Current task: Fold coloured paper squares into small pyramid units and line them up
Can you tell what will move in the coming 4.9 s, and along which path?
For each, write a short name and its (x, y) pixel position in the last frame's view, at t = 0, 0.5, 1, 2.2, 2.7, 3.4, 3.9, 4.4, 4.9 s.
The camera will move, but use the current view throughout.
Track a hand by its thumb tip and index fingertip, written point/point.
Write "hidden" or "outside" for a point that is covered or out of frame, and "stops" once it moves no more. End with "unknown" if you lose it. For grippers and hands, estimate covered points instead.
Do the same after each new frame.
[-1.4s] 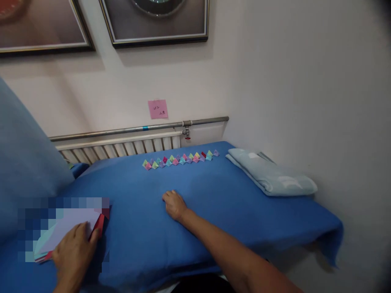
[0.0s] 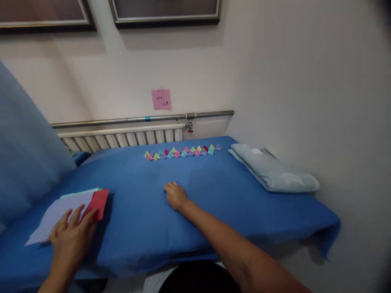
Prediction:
red paper square: (98, 204) (114, 197) hidden (72, 211) (91, 193) (168, 233) (174, 233) (186, 225) (186, 225)
light green paper sheets: hidden (118, 199) (96, 190) (84, 222) (72, 215) stops
left hand: (92, 219)/(96, 211) (107, 200)/(107, 201) (69, 185)/(71, 191) (82, 221)/(84, 220) (84, 210)/(86, 208) (150, 249)/(155, 254) (164, 252)/(171, 243) (168, 236)/(173, 226) (171, 227)/(167, 209)
right hand: (168, 190)/(164, 192) (168, 190)/(163, 192) (169, 190)/(163, 192) (168, 190)/(163, 192) (167, 191)/(162, 193) (196, 215)/(188, 210) (186, 248)/(179, 247) (205, 234)/(202, 226) (203, 227)/(199, 209)

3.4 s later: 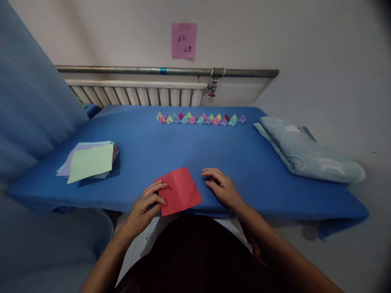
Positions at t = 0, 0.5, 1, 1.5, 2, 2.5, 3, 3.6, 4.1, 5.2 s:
red paper square: (179, 191) (186, 193) (197, 188) (197, 188) (197, 188) (198, 192) (196, 188) stops
left hand: (161, 201)/(165, 205) (174, 205)/(181, 200) (178, 193)/(184, 186) (181, 187)/(179, 171) (198, 204)/(201, 194) (197, 206)/(199, 198) (201, 202)/(202, 199) (200, 197)/(199, 196) (199, 194)/(196, 197) (196, 194)/(192, 197)
right hand: (208, 181)/(201, 176) (196, 206)/(189, 205) (216, 199)/(214, 192) (213, 192)/(212, 176) (216, 191)/(210, 182) (218, 196)/(210, 186) (216, 200)/(209, 195) (217, 197)/(217, 200) (214, 197)/(216, 200) (214, 196)/(218, 197)

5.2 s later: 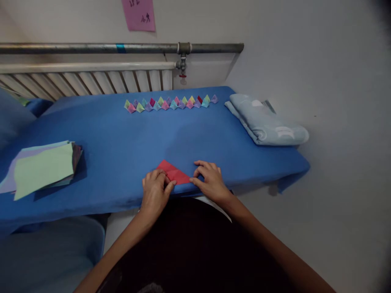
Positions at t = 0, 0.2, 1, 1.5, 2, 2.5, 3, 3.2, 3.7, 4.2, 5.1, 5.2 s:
red paper square: (172, 173) (172, 174) (171, 174) (179, 179) (180, 183) (177, 182) (179, 183) (178, 184) (179, 179) (178, 175) stops
left hand: (174, 180)/(170, 183) (171, 181)/(169, 178) (179, 190)/(179, 180) (174, 175)/(175, 178) (177, 174)/(174, 179) (163, 173)/(167, 171) (171, 180)/(177, 181) (169, 186)/(176, 183) (172, 189)/(176, 185) (173, 185)/(175, 184) (173, 180)/(171, 183) (172, 180)/(171, 181)
right hand: (191, 178)/(195, 178) (192, 178)/(194, 178) (191, 187)/(186, 184) (186, 180)/(183, 163) (181, 175)/(181, 166) (178, 172)/(175, 168) (192, 178)/(185, 178) (192, 191)/(185, 188) (196, 185)/(188, 184) (194, 182)/(192, 184) (194, 179)/(195, 182) (195, 179)/(195, 180)

